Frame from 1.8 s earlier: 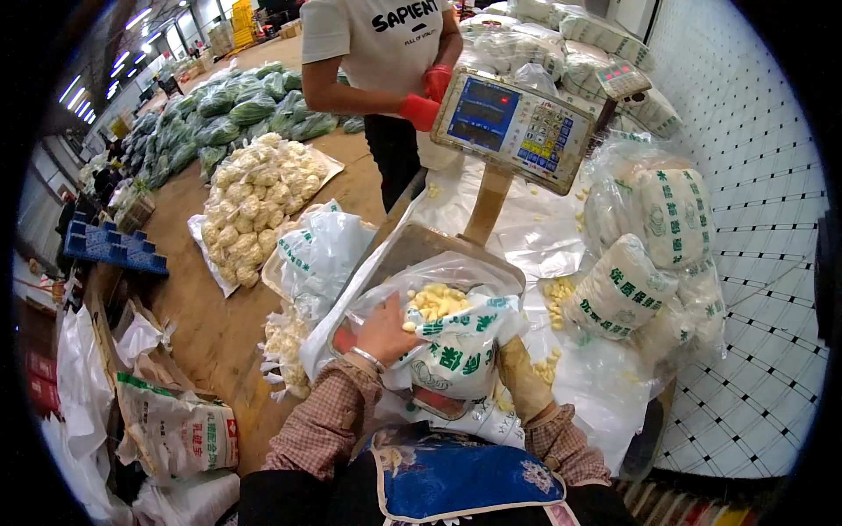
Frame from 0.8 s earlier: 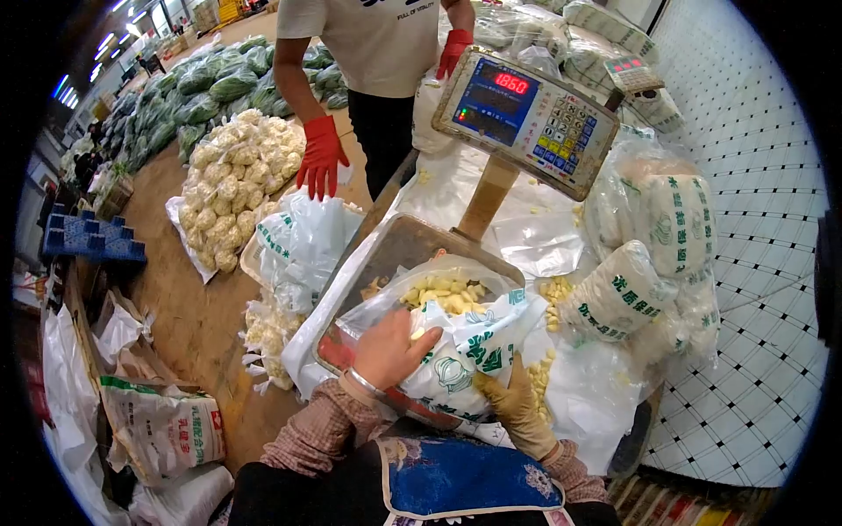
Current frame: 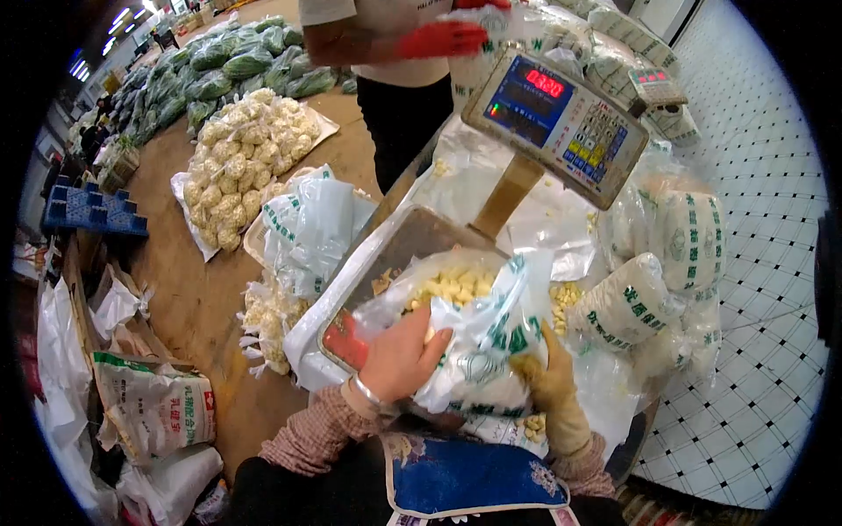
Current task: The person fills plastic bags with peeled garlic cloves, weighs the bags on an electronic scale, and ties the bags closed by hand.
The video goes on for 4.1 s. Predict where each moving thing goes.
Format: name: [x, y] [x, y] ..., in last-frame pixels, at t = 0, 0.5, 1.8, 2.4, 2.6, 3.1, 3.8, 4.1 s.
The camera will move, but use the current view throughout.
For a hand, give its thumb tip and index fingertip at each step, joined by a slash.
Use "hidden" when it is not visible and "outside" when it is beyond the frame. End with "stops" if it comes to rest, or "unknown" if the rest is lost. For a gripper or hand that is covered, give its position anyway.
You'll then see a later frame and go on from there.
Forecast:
white garlic supply bag with green print: [484, 346] [489, 344] [498, 375] [505, 378] [507, 376] [508, 377] [509, 388] [513, 393]
left hand: [448, 334]/[429, 324] [446, 327]/[435, 308] [449, 367]/[440, 341] [448, 363]/[439, 340] [449, 361]/[439, 336] [453, 363]/[441, 343] [455, 368]/[445, 347] [461, 380]/[454, 376]
right hand: [510, 361]/[531, 322] [520, 351]/[538, 310] [527, 382]/[546, 341] [535, 381]/[556, 336] [537, 380]/[558, 335] [534, 382]/[553, 338] [536, 394]/[559, 350] [532, 401]/[551, 375]

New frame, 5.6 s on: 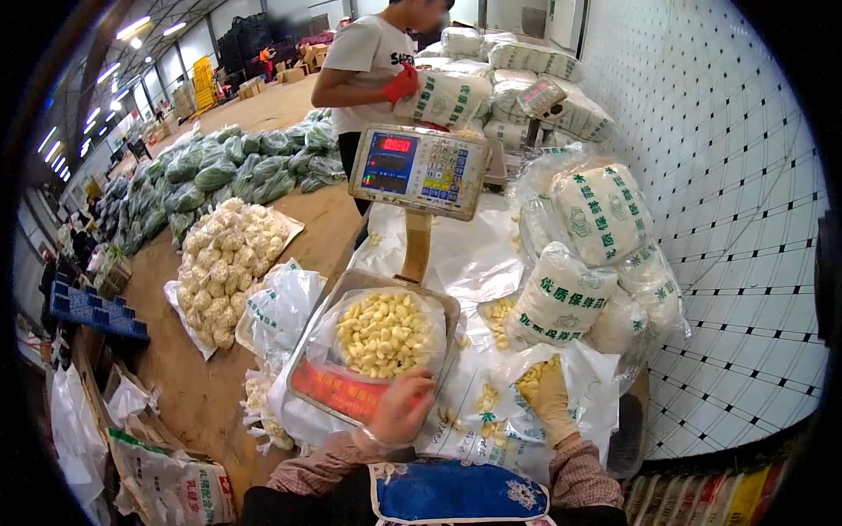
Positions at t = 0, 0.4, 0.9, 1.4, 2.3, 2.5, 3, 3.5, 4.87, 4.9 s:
white garlic supply bag with green print: [553, 388] [533, 382] stops
clear plastic bag: [382, 333] [382, 333] [386, 335] [378, 334] [377, 337] [379, 337] [379, 337] [382, 337] [345, 406] [346, 406]
left hand: [430, 401]/[430, 382] [328, 357]/[302, 334] [317, 348]/[320, 347] [317, 349]/[316, 343] [330, 378]/[312, 355] [343, 370]/[320, 344] [333, 367]/[318, 349] [337, 366]/[325, 348] [355, 369]/[371, 379] [353, 368]/[366, 379]
right hand: [524, 383]/[538, 352] [525, 370]/[530, 349] [514, 349]/[516, 338] [364, 340]/[363, 325] [531, 361]/[533, 358] [458, 342]/[457, 335] [419, 352]/[438, 322] [427, 361]/[441, 355] [368, 380]/[372, 364] [374, 379]/[379, 365]

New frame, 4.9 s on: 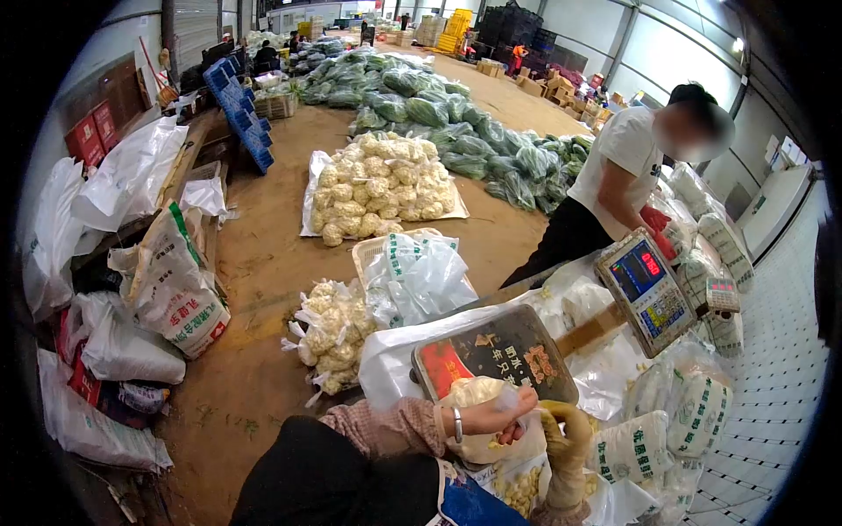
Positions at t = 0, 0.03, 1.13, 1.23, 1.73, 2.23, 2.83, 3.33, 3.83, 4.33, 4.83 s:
clear plastic bag: [487, 418] [487, 418] [504, 417] [503, 419] [522, 412] [508, 415] [504, 419] [502, 417] [497, 413] [495, 410] [292, 405]
left hand: [538, 404]/[533, 417] [536, 401]/[529, 414] [538, 404]/[542, 395] [526, 408]/[531, 401] [540, 400]/[527, 416] [497, 375]/[486, 395] [511, 376]/[518, 395] [529, 412]/[554, 400] [482, 443]/[491, 437] [453, 355]/[451, 376] [295, 370]/[295, 385]
right hand: [540, 418]/[550, 409] [541, 421]/[552, 413] [558, 393]/[549, 394] [561, 390]/[555, 397] [592, 366]/[580, 365] [572, 379]/[568, 380] [527, 406]/[527, 403] [526, 399]/[525, 389] [539, 393]/[540, 390] [569, 390]/[567, 383] [555, 399]/[546, 400]

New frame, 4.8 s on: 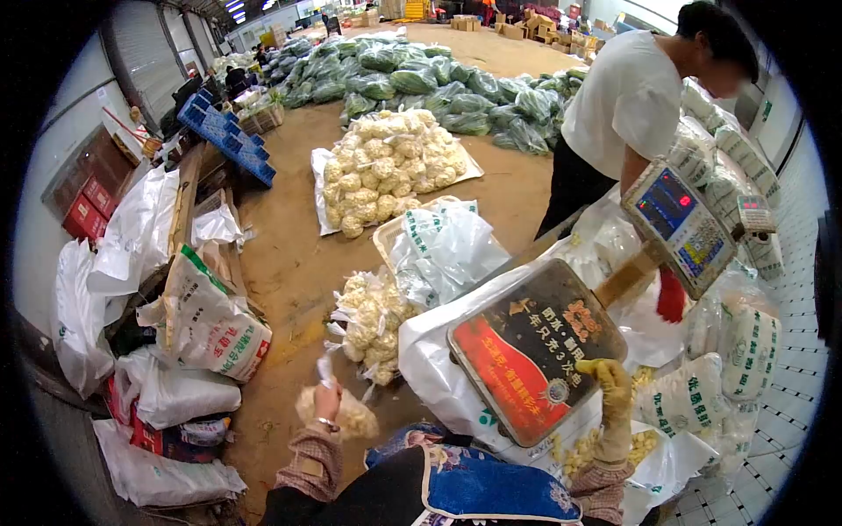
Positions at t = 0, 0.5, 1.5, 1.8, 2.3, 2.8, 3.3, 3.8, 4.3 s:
clear plastic bag: [339, 412] [324, 193] hidden hidden hidden hidden hidden hidden hidden
clear plastic bag: hidden hidden hidden hidden hidden hidden [606, 503] [592, 432] [584, 409]
left hand: [334, 377]/[339, 392] [299, 171]/[297, 169] [489, 327]/[496, 325] [549, 378]/[554, 376] [564, 443]/[568, 441] [586, 501]/[587, 495] [606, 496]/[612, 486] [566, 380]/[572, 395] [565, 393]/[573, 391]
right hand: [599, 364]/[590, 366] [608, 380]/[602, 383] [665, 465]/[679, 447] [689, 501]/[700, 491] [631, 510]/[637, 507] [613, 506]/[616, 503] [637, 497]/[641, 491] [633, 492]/[636, 482] [552, 471]/[553, 435]

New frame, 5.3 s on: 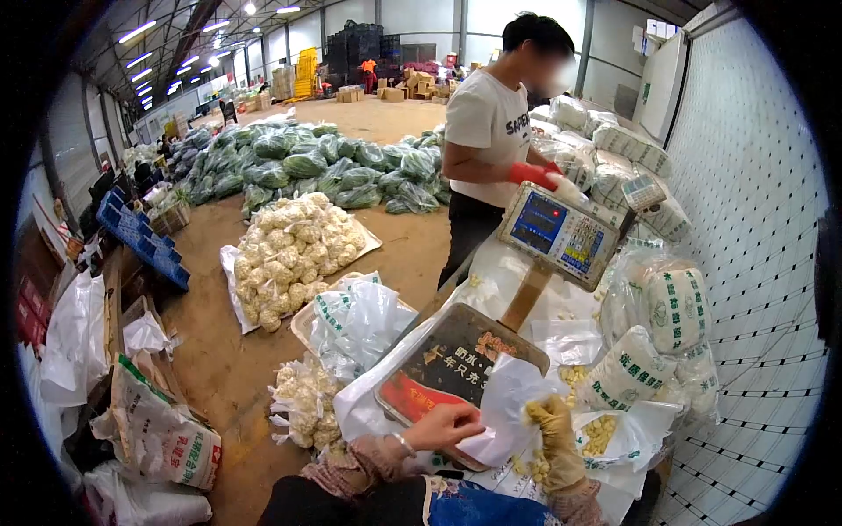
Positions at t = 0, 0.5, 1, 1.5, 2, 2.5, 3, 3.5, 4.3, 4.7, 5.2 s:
white garlic supply bag with green print: [625, 437] [625, 437] [625, 437] [625, 437] [625, 437] [625, 437] [625, 437] [625, 437] [633, 433] [620, 419] [502, 404]
clear plastic bag: [516, 408] [487, 399] [489, 423] [458, 406] [497, 373] [471, 379] [482, 366] [487, 372] [487, 372] [487, 372] [462, 355]
left hand: [485, 437]/[476, 431] [419, 402]/[412, 381] [460, 413]/[468, 397] [408, 371]/[427, 355] [399, 352]/[412, 336] [436, 372]/[431, 348] [474, 417]/[479, 401] [507, 424]/[519, 410] [577, 429]/[578, 424] [546, 428]/[552, 421] [442, 368]/[445, 349]
right hand: [523, 407]/[529, 415] [574, 394]/[576, 400] [551, 385]/[553, 375] [530, 409]/[537, 383] [608, 370]/[598, 356] [528, 385]/[538, 375] [479, 363]/[484, 351] [601, 445]/[618, 414] [644, 449]/[647, 446] [649, 441]/[650, 431] [529, 403]/[539, 383]

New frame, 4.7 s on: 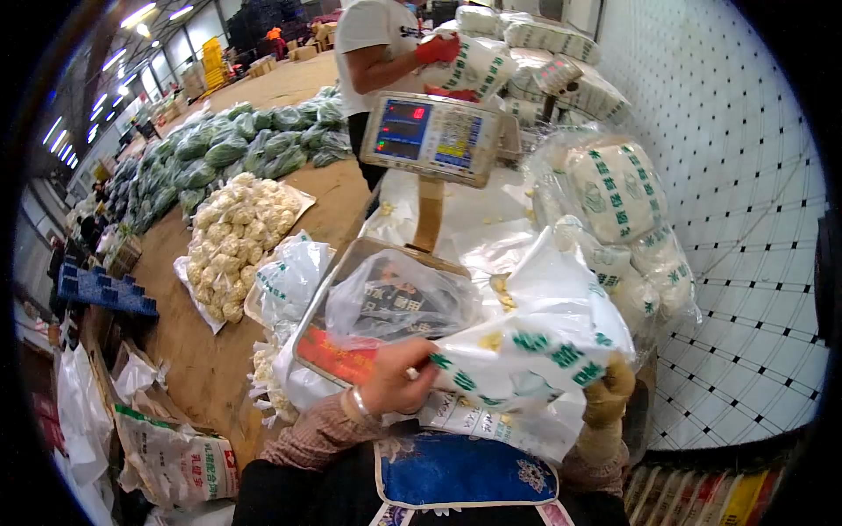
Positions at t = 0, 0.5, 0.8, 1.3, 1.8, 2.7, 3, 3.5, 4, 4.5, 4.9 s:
white garlic supply bag with green print: [526, 345] [382, 343] [358, 350] [395, 330] [393, 332] [408, 331] [405, 313] [393, 296] [392, 282] [373, 275] [387, 253]
clear plastic bag: [399, 300] [362, 292] [382, 294] [362, 306] [367, 292] [435, 276] [435, 276] [441, 268] [450, 274] [406, 318] [406, 318]
left hand: [434, 364]/[438, 356] [332, 314]/[328, 293] [365, 294]/[361, 289] [369, 349]/[378, 337] [338, 356]/[339, 344] [355, 341]/[357, 308] [374, 340]/[381, 322] [352, 320]/[369, 319] [335, 303]/[339, 291] [330, 306]/[336, 296] [336, 305]/[329, 286]
right hand: [580, 370]/[582, 355] [417, 336]/[423, 310] [368, 340]/[371, 327] [381, 298]/[381, 290] [443, 318]/[447, 295] [435, 397]/[462, 347] [425, 373]/[448, 340] [457, 259]/[466, 247] [466, 289]/[472, 288] [385, 231]/[388, 228] [419, 197]/[415, 198]

